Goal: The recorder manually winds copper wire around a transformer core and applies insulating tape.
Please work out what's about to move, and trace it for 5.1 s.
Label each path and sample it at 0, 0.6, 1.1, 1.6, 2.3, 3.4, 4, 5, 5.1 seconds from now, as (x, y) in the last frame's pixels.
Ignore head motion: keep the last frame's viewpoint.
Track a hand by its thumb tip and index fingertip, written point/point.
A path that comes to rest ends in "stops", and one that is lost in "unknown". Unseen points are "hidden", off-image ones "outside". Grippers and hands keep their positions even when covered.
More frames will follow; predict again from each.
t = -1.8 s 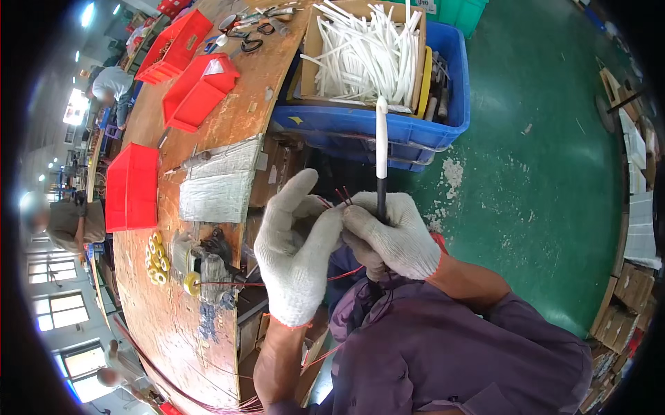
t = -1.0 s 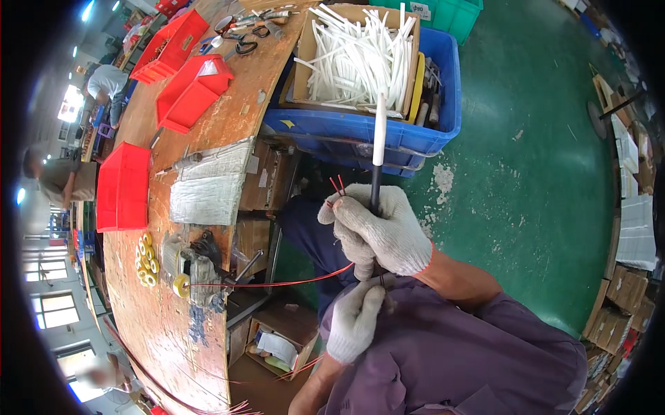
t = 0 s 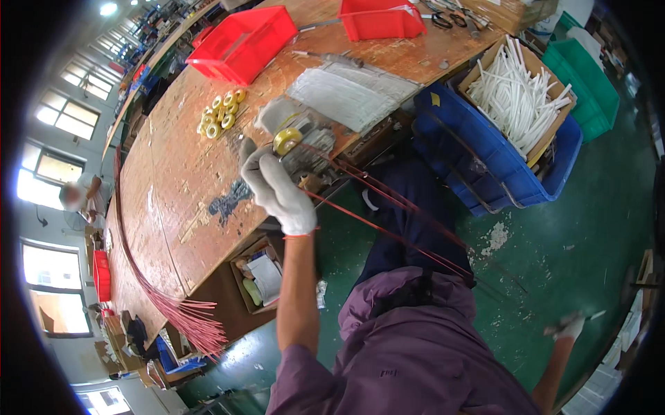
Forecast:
hook tool with white tip and black shaft: (584, 321) (559, 373) (548, 388) (572, 396) (567, 385) (564, 383) (576, 383) (576, 376) (576, 377)
bunch of copper wire strands: (410, 223) (395, 246) (412, 274) (510, 338) (512, 340) (551, 361) (553, 369) (555, 362) (555, 362)
left hand: (265, 162)/(264, 152) (290, 152)/(310, 178) (334, 196)/(353, 237) (315, 164)/(328, 199) (335, 196)/(355, 232) (547, 360)/(535, 363) (546, 364)/(533, 367) (550, 360)/(539, 365) (551, 359)/(539, 364)
right hand: (581, 312)/(573, 309) (557, 363)/(551, 363) (543, 376)/(539, 373) (580, 386)/(577, 377) (574, 369)/(570, 367) (569, 370)/(572, 360) (579, 373)/(580, 361) (576, 364)/(577, 354) (576, 364)/(576, 354)

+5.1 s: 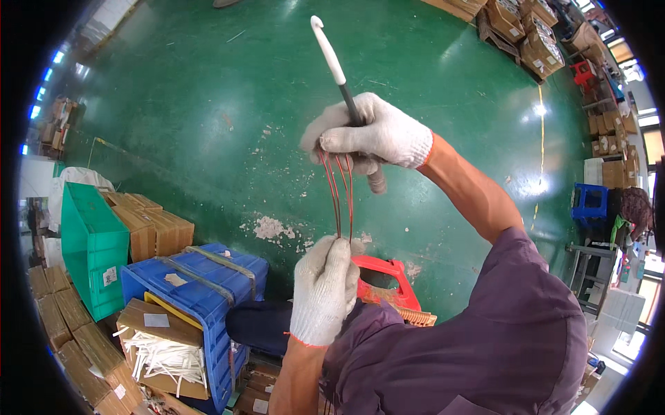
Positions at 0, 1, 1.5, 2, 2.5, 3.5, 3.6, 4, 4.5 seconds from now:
hook tool with white tip and black shaft: (347, 98) (344, 139) (327, 147) (332, 148) (320, 158) (332, 177) (335, 167) (349, 146) (339, 137)
bunch of copper wire strands: (344, 223) (314, 224) (314, 227) (313, 227) (319, 230) (345, 375) (348, 376) (347, 325) (347, 374)
left hand: (343, 240)/(362, 252) (318, 240)/(337, 253) (317, 241)/(333, 256) (314, 239)/(334, 255) (320, 239)/(334, 253) outside outside outside outside
right hand: (324, 145)/(308, 147) (322, 178)/(321, 186) (312, 198)/(310, 201) (308, 187)/(303, 193) (306, 188)/(299, 205) (320, 182)/(333, 192) (327, 173)/(340, 182) (344, 150)/(350, 160) (338, 144)/(345, 153)

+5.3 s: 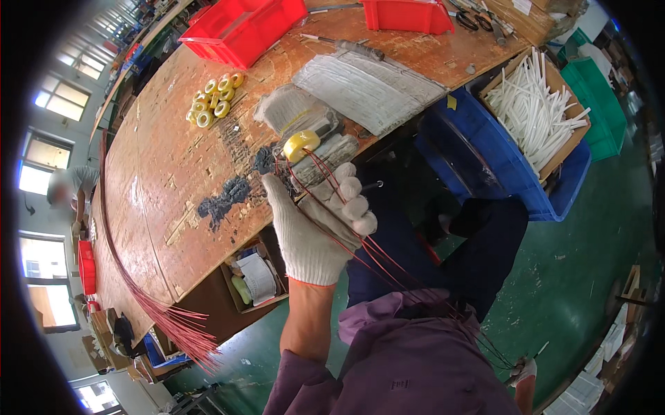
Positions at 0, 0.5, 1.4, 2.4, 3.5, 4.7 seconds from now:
hook tool with white tip and black shaft: (533, 358) (539, 363) (523, 372) hidden (376, 189) (264, 370)
bunch of copper wire strands: (390, 267) (379, 265) (416, 317) (450, 330) (334, 218) (338, 234)
left hand: (265, 179)/(348, 161) (276, 160)/(329, 146) (260, 152)/(250, 130) (256, 127)/(271, 113) (259, 148)/(285, 133) (317, 147)/(297, 133)
right hand: (527, 357)/(524, 359) (532, 362)/(528, 363) (523, 369)/(520, 373) (541, 379)/(539, 373) (369, 211)/(376, 210) (302, 338)/(308, 329)

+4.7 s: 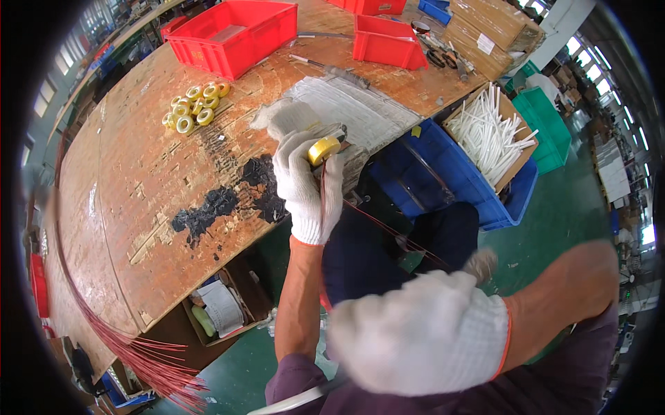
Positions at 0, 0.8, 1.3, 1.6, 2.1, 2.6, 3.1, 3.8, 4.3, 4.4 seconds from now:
hook tool with white tip and black shaft: (330, 386) (261, 86) (299, 53) (337, 116) (379, 192) (359, 193) (465, 138) (340, 169) (354, 193) (361, 208)
bunch of copper wire strands: (382, 225) (310, 141) (303, 125) (344, 212) (320, 201) (319, 220) (338, 195) (299, 119) (329, 118) (335, 128)
left hand: (334, 154)/(318, 137) (343, 165)/(329, 156) (322, 168)/(299, 147) (308, 162)/(290, 144) (296, 161)/(281, 143) (290, 170)/(270, 153) (305, 158)/(292, 139) (326, 165)/(280, 138) (318, 161)/(303, 149) (316, 157)/(307, 152)
right hand: (369, 334)/(378, 320) (280, 78)/(282, 77) (316, 57)/(311, 54) (398, 245)/(381, 234) (366, 209)/(368, 218) (342, 200)/(346, 212) (444, 144)/(429, 150) (358, 194)/(358, 210) (378, 232)/(387, 218) (387, 248)/(395, 235)

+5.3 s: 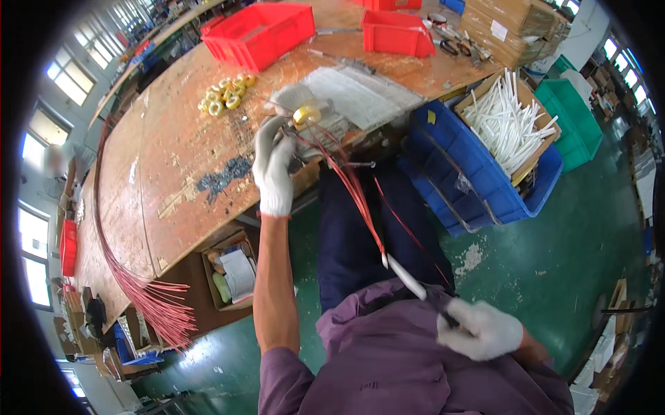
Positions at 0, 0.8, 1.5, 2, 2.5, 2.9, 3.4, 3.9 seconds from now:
hook tool with white tip and black shaft: (428, 299) (370, 219) (354, 180) (419, 386) (321, 143) (358, 197) (370, 257) (333, 163)
bunch of copper wire strands: (364, 213) (197, 99) (172, 166) (328, 288) (201, 64) (292, 102) (209, 31) (203, 60)
left hand: (292, 135)/(283, 114) (228, 72)/(270, 66) (169, 58)/(212, 52) (314, 76)/(314, 68) (244, 61)/(283, 62) (202, 71)/(217, 78) (254, 33)/(289, 50) (232, 50)/(268, 60)
right hand: (445, 345)/(449, 335) (383, 263)/(387, 263) (368, 220)/(377, 217) (442, 392)/(435, 381) (329, 175)/(337, 189) (378, 246)/(384, 251) (394, 296)/(394, 298) (350, 204)/(350, 221)

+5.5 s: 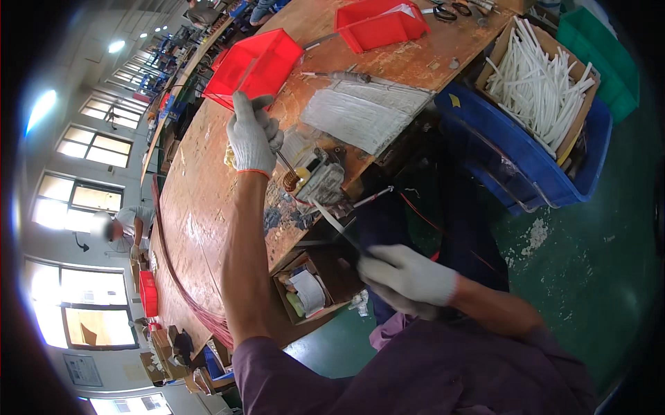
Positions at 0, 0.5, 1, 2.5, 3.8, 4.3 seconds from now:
hook tool with white tip and black shaft: (346, 234) (368, 251) (325, 214) (406, 293) (436, 290) (383, 171)
bunch of copper wire strands: (279, 154) (315, 193) (283, 154) (353, 236) (384, 227) (382, 124)
left hand: (240, 96)/(276, 105) (301, 167)/(283, 134) (250, 95)/(268, 116) (359, 213)/(343, 187) (306, 187)/(304, 172) (313, 170)/(308, 171)
right hand: (372, 276)/(378, 290) (387, 290)/(386, 304) (342, 248)/(343, 266) (426, 315)/(434, 334) (452, 312)/(454, 318) (385, 193)/(382, 191)

